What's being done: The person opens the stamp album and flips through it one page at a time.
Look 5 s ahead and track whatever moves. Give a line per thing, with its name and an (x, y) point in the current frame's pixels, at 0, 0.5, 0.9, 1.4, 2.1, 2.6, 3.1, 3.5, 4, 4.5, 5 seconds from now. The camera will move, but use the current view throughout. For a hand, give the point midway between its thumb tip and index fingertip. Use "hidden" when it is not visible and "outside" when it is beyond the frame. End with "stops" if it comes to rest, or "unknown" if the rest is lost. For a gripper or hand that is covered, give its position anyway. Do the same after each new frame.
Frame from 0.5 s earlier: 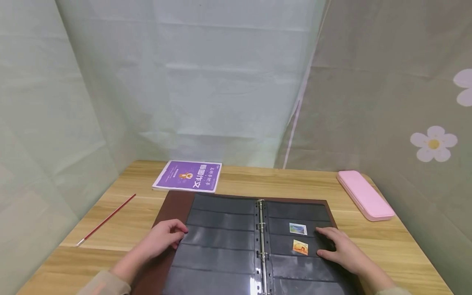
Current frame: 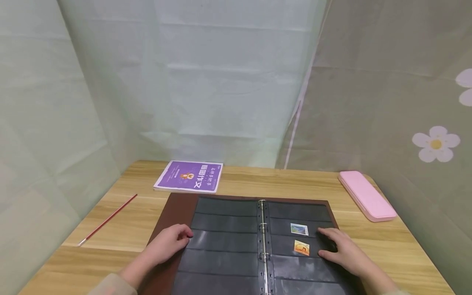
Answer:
left hand: (181, 240) (181, 242) (180, 242) (179, 242) (181, 235) (181, 232) (181, 228) (182, 221) (187, 213) (191, 208) (201, 196)
right hand: (309, 241) (314, 242) (320, 244) (322, 243) (329, 237) (332, 229) (333, 223) (332, 219) (327, 210) (319, 202) (310, 193)

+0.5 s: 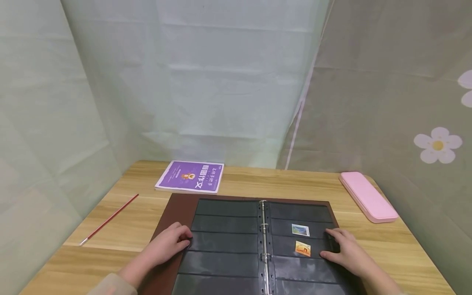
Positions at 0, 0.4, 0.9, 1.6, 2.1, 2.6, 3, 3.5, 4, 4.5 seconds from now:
left hand: (182, 242) (181, 242) (180, 242) (182, 236) (182, 232) (183, 228) (184, 221) (188, 213) (192, 208) (203, 196)
right hand: (315, 243) (321, 244) (324, 244) (330, 238) (333, 230) (334, 224) (334, 220) (328, 211) (320, 203) (311, 194)

